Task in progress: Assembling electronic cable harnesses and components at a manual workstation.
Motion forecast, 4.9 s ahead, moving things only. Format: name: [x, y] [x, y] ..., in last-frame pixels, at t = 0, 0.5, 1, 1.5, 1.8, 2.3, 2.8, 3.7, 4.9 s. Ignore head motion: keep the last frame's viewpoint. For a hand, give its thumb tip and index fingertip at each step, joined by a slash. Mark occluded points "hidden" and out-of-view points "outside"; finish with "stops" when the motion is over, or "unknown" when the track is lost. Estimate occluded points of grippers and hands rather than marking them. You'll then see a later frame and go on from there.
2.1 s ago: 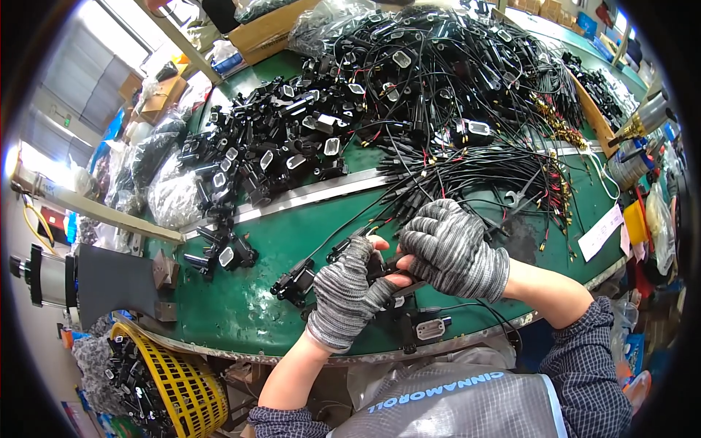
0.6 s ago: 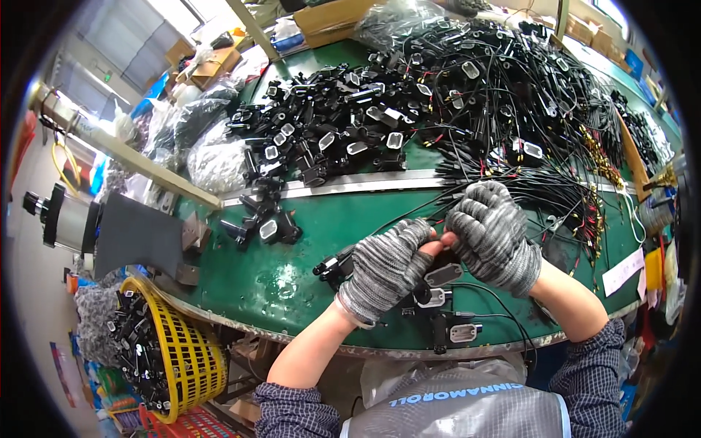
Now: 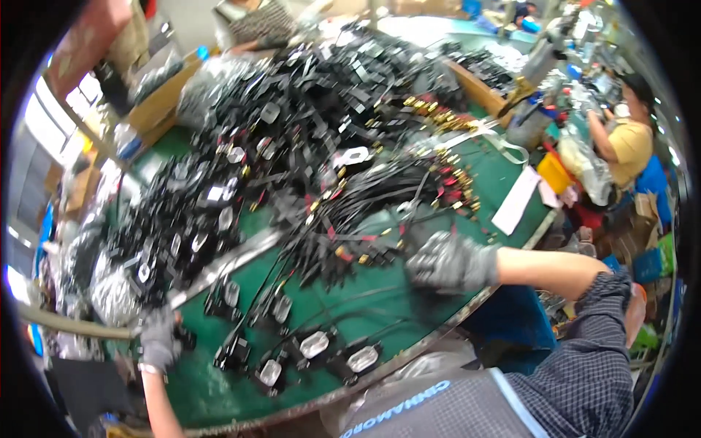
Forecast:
black plastic lamp housing: [181, 335] [176, 352] [172, 372] [322, 317] [327, 302] [332, 309] [326, 315] [205, 307] [207, 352]
black plastic lamp housing: [151, 356] [151, 356] [151, 356] [151, 356] [151, 356] [151, 356] [151, 356] [151, 356] [181, 383]
black cable with brass terminals: hidden [361, 246] [380, 237] [337, 257] [326, 251] [319, 258] [325, 285] [227, 251] [236, 267]
left hand: [179, 341]/[175, 313] [182, 349]/[167, 346] [167, 374]/[165, 371] [320, 318]/[303, 309] [324, 303]/[311, 294] [324, 304]/[316, 296] [315, 305]/[304, 297] [181, 300]/[186, 302] [171, 384]/[161, 384]
right hand: [428, 283]/[420, 275] [404, 256]/[398, 251] [402, 245]/[403, 243] [340, 273]/[339, 267] [331, 285]/[330, 277] [328, 299]/[330, 281] [323, 303]/[322, 284] [341, 249]/[334, 236] [357, 219]/[350, 211]

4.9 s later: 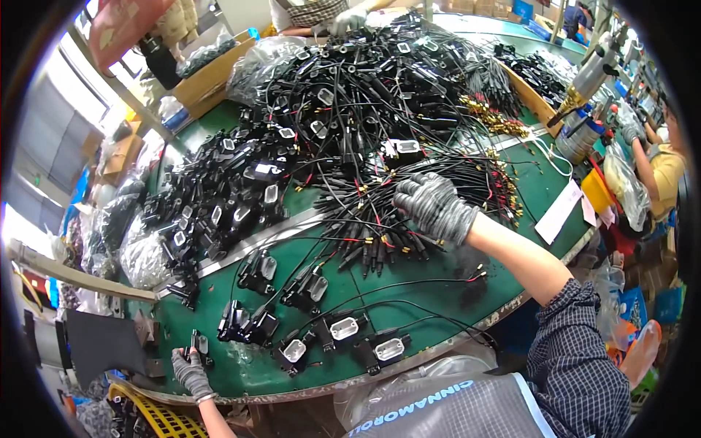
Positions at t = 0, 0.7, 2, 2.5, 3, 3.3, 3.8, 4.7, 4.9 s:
black plastic lamp housing: [200, 347] [294, 330] [330, 309] [343, 301] [333, 307] [343, 316] [346, 314] [272, 355] [228, 374]
black cable with brass terminals: [396, 203] [362, 208] [346, 265] [336, 251] [347, 246] [332, 271] [353, 292] [303, 331] [302, 325]
left hand: [190, 347]/[179, 346] [284, 329]/[278, 318] [329, 315]/[321, 295] [334, 295]/[324, 282] [303, 298]/[300, 292] [328, 303]/[322, 295] [347, 300]/[339, 289] [264, 346]/[256, 341] [217, 362]/[218, 364]
right hand: [406, 209]/[400, 200] [371, 228]/[364, 220] [354, 293]/[355, 272] [339, 294]/[344, 273] [364, 244]/[364, 221] [334, 304]/[328, 277] [362, 300]/[359, 282] [329, 337]/[317, 322] [341, 320]/[328, 311]

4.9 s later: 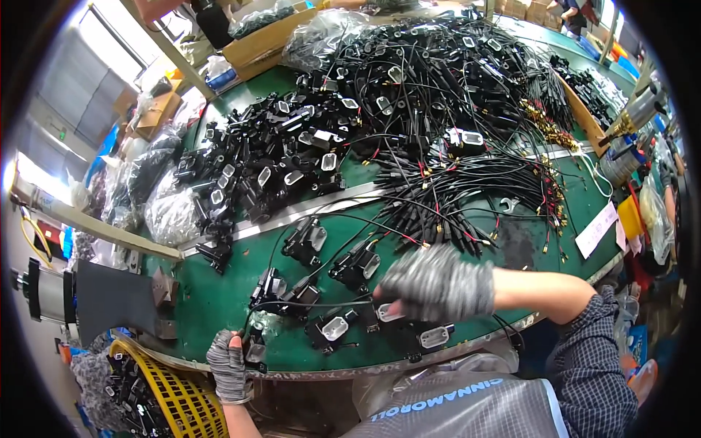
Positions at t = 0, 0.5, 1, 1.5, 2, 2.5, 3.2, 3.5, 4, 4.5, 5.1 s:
black plastic lamp housing: [216, 253] [215, 246] [218, 282] [205, 280] [405, 305] [418, 290] [430, 294] [431, 293] [422, 292] [427, 277] [428, 303]
black cable with brass terminals: [345, 303] [350, 331] [350, 331] [350, 331] [350, 331] [350, 331] [350, 331] [350, 331] [350, 331] hidden hidden
black cable with brass terminals: hidden [497, 188] [480, 178] [511, 241] [455, 213] [433, 248] [426, 259] [427, 261] [425, 273] [423, 261] [479, 238]
left hand: [240, 334]/[240, 335] [218, 261]/[214, 248] [211, 286]/[199, 278] [190, 281]/[190, 278] [362, 305]/[358, 289] [395, 299]/[390, 274] [419, 290]/[410, 271] [415, 285]/[407, 270] [425, 295]/[401, 264] [422, 290]/[403, 261] [338, 279]/[343, 276]
right hand: [395, 302]/[383, 291] [500, 192]/[501, 187] [482, 177]/[482, 165] [531, 245]/[529, 234] [461, 226]/[461, 214] [440, 274]/[438, 260] [430, 284]/[430, 266] [429, 279]/[433, 263] [428, 290]/[430, 272] [426, 288]/[425, 266] [490, 257]/[493, 231]

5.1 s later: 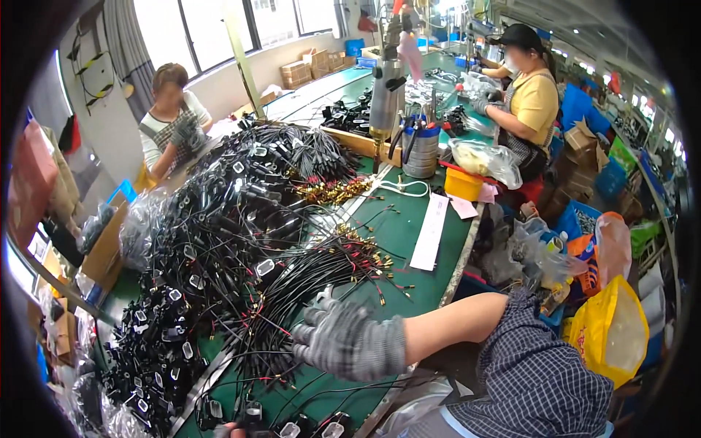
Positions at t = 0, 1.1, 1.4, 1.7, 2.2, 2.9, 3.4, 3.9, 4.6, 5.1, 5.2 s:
black plastic lamp housing: [252, 433] [282, 428] [280, 431] [267, 427] [254, 429] [234, 431] [237, 436] [274, 430] outside outside outside
black plastic lamp housing: hidden hidden hidden hidden hidden hidden hidden hidden hidden [147, 412] [166, 432]
black cable with brass terminals: [294, 356] [310, 401] [307, 407] [310, 400] [317, 387] [327, 368] [332, 353] [347, 390] [224, 421] [236, 423] [236, 423]
left hand: [234, 429]/[239, 425] [294, 428]/[254, 411] [292, 433]/[251, 414] [295, 431]/[251, 415] [274, 434]/[246, 417] [247, 427]/[226, 415] outside/[254, 425] outside/[255, 411] outside [167, 422]/[151, 411] [166, 429]/[152, 428]
right hand: [313, 362]/[303, 343] [285, 431]/[280, 417] [279, 433]/[270, 420] [285, 436]/[270, 417] [268, 430]/[237, 414] [247, 430]/[249, 419] [250, 428]/[246, 409] [272, 429]/[269, 414] [285, 385]/[284, 376] [315, 305]/[317, 299] [309, 302]/[312, 295]

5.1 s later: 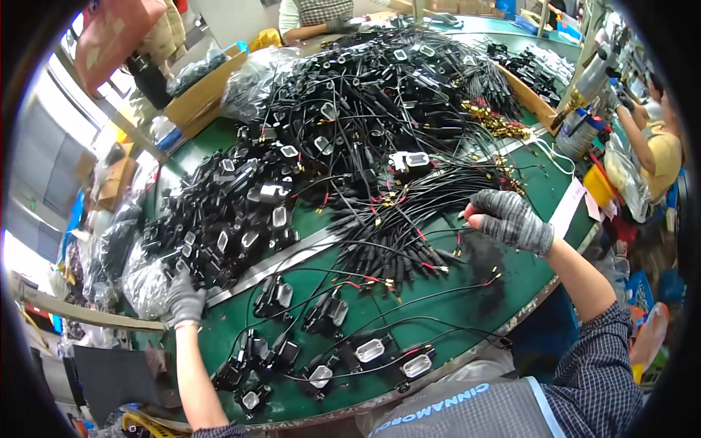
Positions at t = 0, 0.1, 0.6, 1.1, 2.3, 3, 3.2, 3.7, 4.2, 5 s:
black plastic lamp housing: [182, 274] [195, 300] [214, 328] [217, 336] [422, 346] [419, 332] [418, 335] [422, 353] [427, 364] [218, 344]
black cable with brass terminals: hidden hidden [439, 210] [430, 217] [427, 299] [425, 285] [412, 296] [381, 308] [367, 312] [280, 253]
left hand: [201, 290]/[188, 274] [196, 298]/[180, 293] [218, 337]/[203, 314] [215, 344]/[203, 315] [377, 341]/[370, 325] [407, 329]/[396, 310] [399, 325]/[389, 312] [381, 333]/[372, 323] [369, 333]/[359, 323] [216, 322]/[207, 318]
right hand: [469, 221]/[469, 216] [459, 216]/[462, 210] [439, 220]/[439, 209] [437, 223]/[438, 210] [442, 316]/[437, 304] [434, 312]/[433, 298] [421, 319]/[419, 300] [392, 327]/[387, 309] [385, 331]/[385, 313] [446, 220]/[435, 206]

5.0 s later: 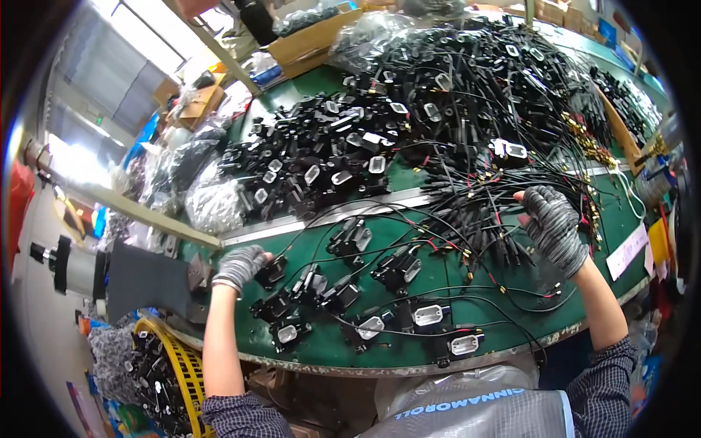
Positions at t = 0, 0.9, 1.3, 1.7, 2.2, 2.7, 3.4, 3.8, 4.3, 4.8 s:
black plastic lamp housing: hidden [266, 223] [258, 218] [300, 239] [422, 292] [434, 302] [488, 295] [483, 292] [468, 296] [468, 299]
black cable with brass terminals: hidden [512, 244] [534, 234] [510, 260] [502, 254] [527, 264] [517, 272] [491, 274] [482, 258] [487, 254]
left hand: [271, 253]/[262, 248] [262, 217]/[261, 214] [271, 219]/[246, 206] [261, 214]/[245, 200] [411, 304]/[408, 283] [430, 296]/[429, 281] [481, 302]/[478, 281] [474, 292]/[478, 280] [467, 284]/[460, 283] [466, 282]/[461, 276]
right hand: [525, 210]/[519, 194] [511, 254]/[516, 240] [544, 251]/[537, 235] [504, 268]/[501, 267] [443, 289]/[451, 272] [465, 297]/[469, 278] [512, 294]/[519, 279] [494, 295]/[497, 279] [475, 291]/[482, 271] [477, 287]/[481, 275]

